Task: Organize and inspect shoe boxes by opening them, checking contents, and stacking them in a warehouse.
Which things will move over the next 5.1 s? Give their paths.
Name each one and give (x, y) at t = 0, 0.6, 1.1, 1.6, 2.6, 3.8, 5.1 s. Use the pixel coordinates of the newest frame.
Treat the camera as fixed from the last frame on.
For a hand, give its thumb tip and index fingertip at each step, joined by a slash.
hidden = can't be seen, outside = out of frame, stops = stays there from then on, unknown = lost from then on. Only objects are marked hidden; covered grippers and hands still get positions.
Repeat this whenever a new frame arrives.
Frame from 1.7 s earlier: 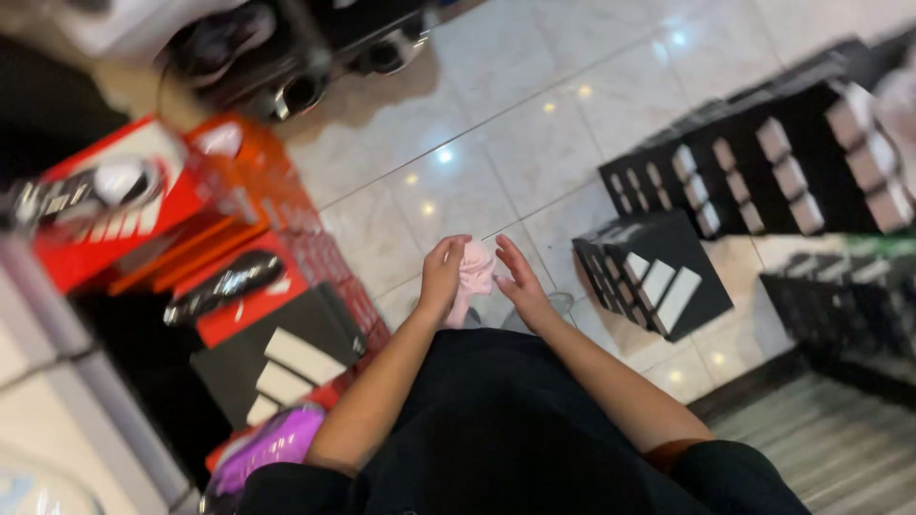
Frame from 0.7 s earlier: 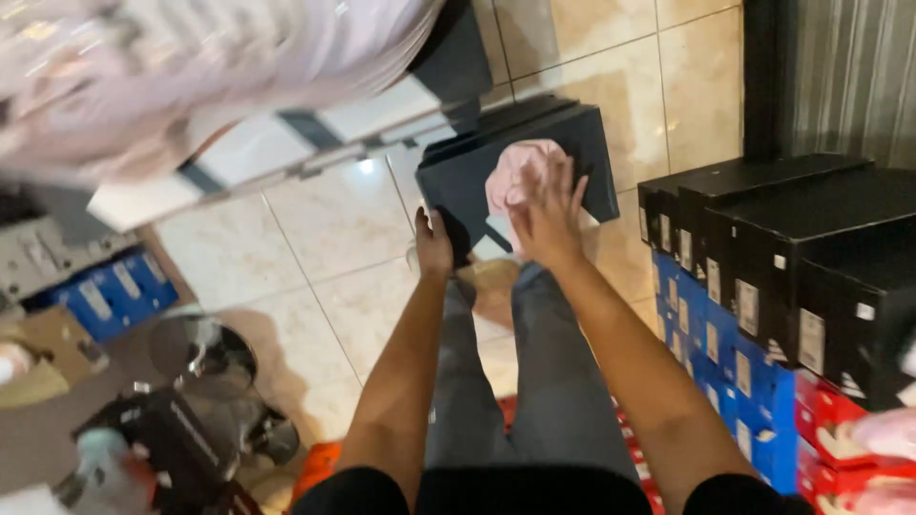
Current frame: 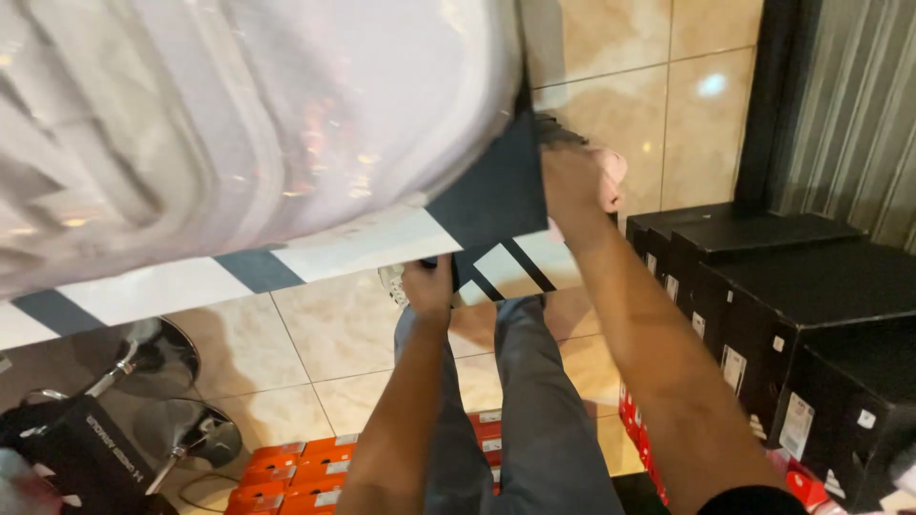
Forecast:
pink cloth: (607, 179) (569, 176) (547, 191) (523, 207) (498, 295) (423, 244) (513, 290)
black Adidas shoe box: (515, 243) (515, 243) (515, 243) (515, 243) (515, 243) (521, 237) (534, 220)
left hand: (440, 246)/(432, 272) (439, 250)/(435, 275) (443, 255)/(433, 272) (437, 261)/(439, 268) (430, 245)/(419, 238) (396, 210)/(407, 215) (501, 294)/(503, 275)
right hand: (538, 164)/(544, 147) (509, 183)/(522, 181) (551, 174)/(556, 171) (474, 265)/(481, 251) (489, 293)/(483, 291) (552, 247)/(612, 192) (519, 303)/(534, 264)

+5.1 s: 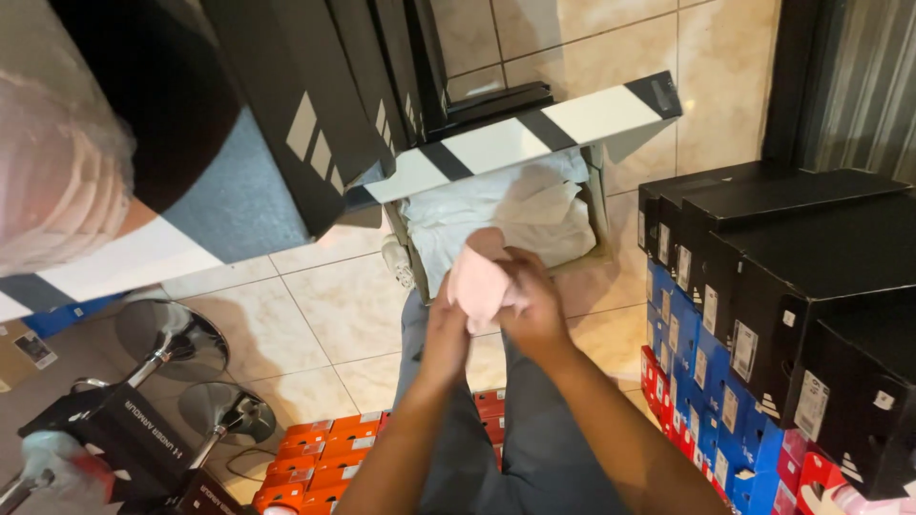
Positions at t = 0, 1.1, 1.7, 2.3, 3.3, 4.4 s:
pink cloth: (482, 282) (472, 154) (579, 91) (533, 139) (659, 254) (784, 158)
black Adidas shoe box: (501, 207) (487, 214) (496, 209) (495, 209) (520, 228) (632, 189)
left hand: (468, 288)/(473, 266) (357, 214)/(365, 200) (361, 221)/(372, 215) (365, 222)/(361, 201) (410, 279)/(391, 251) (529, 236)/(495, 227)
right hand: (490, 295)/(502, 254) (437, 184)/(451, 165) (541, 113)/(599, 89) (511, 165)/(538, 139) (648, 279)/(670, 267) (762, 117)/(732, 132)

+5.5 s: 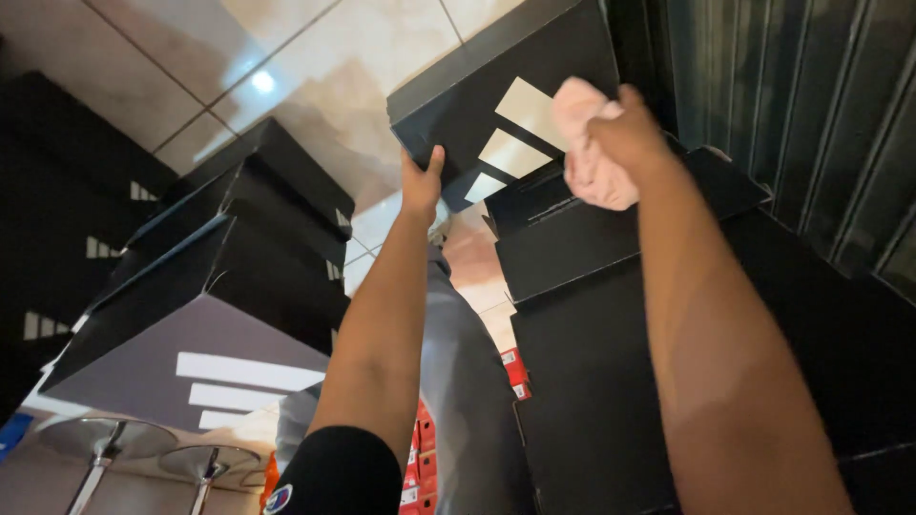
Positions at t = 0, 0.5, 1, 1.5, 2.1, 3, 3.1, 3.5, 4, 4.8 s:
pink cloth: (590, 143) (556, 144) (445, 172) (121, 446) (171, 412) (180, 313) (177, 311) (191, 314) (189, 441) (248, 347)
black Adidas shoe box: (508, 107) (526, 103) (537, 107) stops
black Adidas shoe box: (200, 358) (200, 358) (200, 358) (200, 358) (238, 339) (236, 346) (237, 347) (236, 347) (265, 330) (235, 337)
left hand: (439, 154)/(421, 141) (466, 141)/(438, 136) (401, 230)/(406, 220) (150, 477)/(97, 478) (180, 405)/(123, 398) (178, 393)/(170, 382) (171, 397)/(164, 384) (177, 394)/(168, 385) (189, 396)/(201, 381) (159, 404)/(175, 386)
right hand: (600, 138)/(626, 92) (555, 136)/(598, 94) (449, 167)/(451, 145) (135, 463)/(115, 420) (140, 431)/(138, 413) (144, 330)/(179, 312) (136, 346)/(137, 309) (184, 337)/(194, 315) (195, 470)/(181, 457) (262, 369)/(245, 357)

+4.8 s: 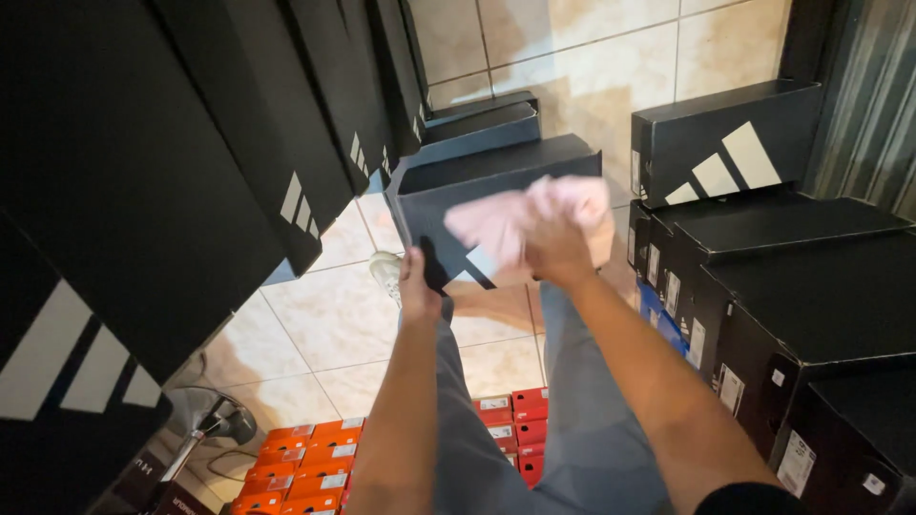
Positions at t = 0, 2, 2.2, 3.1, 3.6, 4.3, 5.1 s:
pink cloth: (527, 217) (478, 299) (467, 338) (437, 243) (437, 260) (465, 213) (510, 85)
black Adidas shoe box: (498, 215) (506, 216) (513, 214) (499, 207) (513, 226) (526, 212) (536, 191)
left hand: (416, 245)/(412, 245) (428, 248)/(424, 249) (427, 254)/(422, 253) (402, 245)/(407, 237) (429, 268)/(422, 260) (488, 205)/(437, 181) (511, 117)/(503, 83)
right hand: (524, 242)/(518, 225) (520, 270)/(509, 272) (454, 335)/(458, 328) (537, 220)/(592, 137) (548, 233)/(608, 163) (712, 153)/(657, 142) (643, 184)/(659, 149)

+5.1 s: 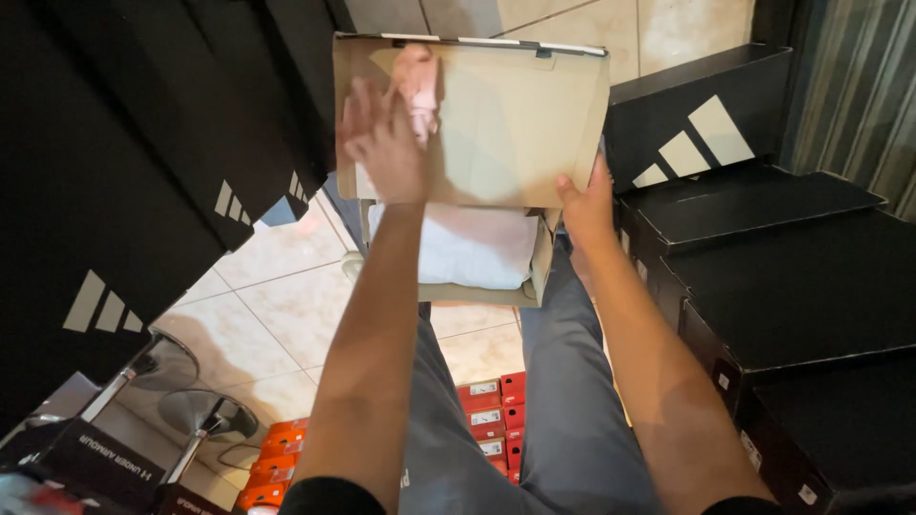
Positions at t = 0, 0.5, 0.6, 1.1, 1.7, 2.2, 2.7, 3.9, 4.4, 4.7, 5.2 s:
pink cloth: (414, 89) (409, 87) (387, 80) (486, 84) (409, 333) (345, 308) (406, 281) (657, 200) (578, 214) (444, 240) (424, 175)
black Adidas shoe box: (465, 193) (457, 191) (461, 189) (465, 184) (459, 226) (464, 246) (484, 215) (710, 140) stops
black Adidas shoe box: (383, 155) (383, 155) (383, 155) (383, 155) (383, 155) (383, 155) (383, 155) (383, 155) (383, 155) (383, 155) (400, 200)
left hand: (423, 121)/(404, 89) (447, 99)/(424, 74) (399, 99)/(398, 63) (476, 131)/(505, 89) (395, 328)/(405, 317) (359, 288)/(342, 305) (406, 238)/(401, 240) (646, 156)/(634, 145) (552, 178)/(556, 171) (405, 224)/(423, 215) (345, 198)/(310, 187)
right hand: (563, 185)/(577, 147) (560, 182)/(577, 145) (559, 183)/(573, 148) (565, 178)/(580, 144) (590, 222)/(591, 182) (529, 250)/(551, 227) (565, 176)/(600, 154) (778, 133)/(854, 88) (662, 109)/(707, 64) (445, 268)/(453, 218) (409, 208)/(419, 166)

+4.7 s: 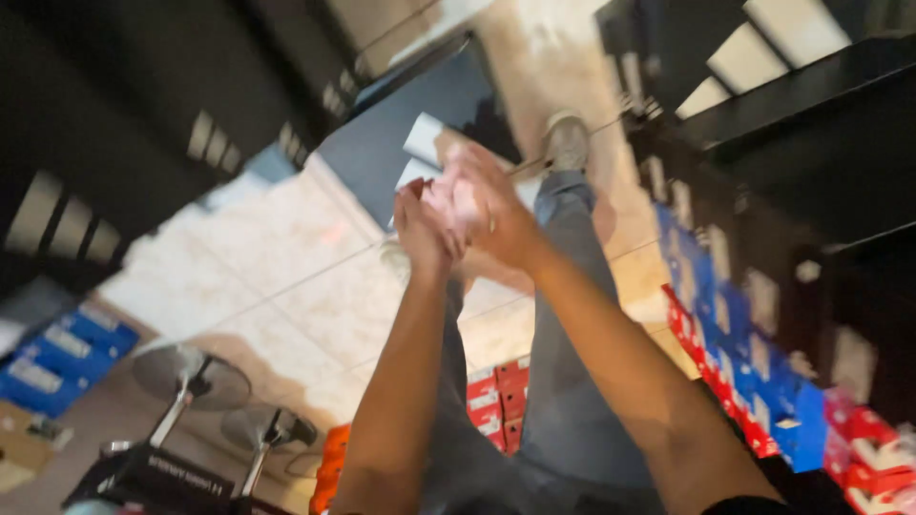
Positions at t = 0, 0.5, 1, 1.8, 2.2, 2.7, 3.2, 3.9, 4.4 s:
pink cloth: (452, 197) (423, 144) (397, 131) (396, 130) (351, 168) (399, 174) (397, 208) (488, 136) (461, 111)
black Adidas shoe box: (415, 136) (419, 162) (434, 154) (427, 178) (435, 174) (430, 172) (428, 173) (433, 163) (437, 162)
left hand: (409, 191)/(427, 180) (350, 188)/(314, 183) (360, 179)/(335, 164) (344, 203)/(331, 186) (344, 201)/(330, 183) (344, 199)/(321, 181) (343, 200)/(315, 177) (345, 195)/(315, 175) (349, 190)/(320, 165)
right hand: (457, 223)/(456, 167) (414, 183)/(416, 134) (402, 170)/(386, 149) (366, 145)/(387, 134) (332, 181)/(335, 164) (406, 194)/(392, 180) (405, 221)/(384, 209) (480, 134)/(488, 137) (450, 115)/(462, 95)

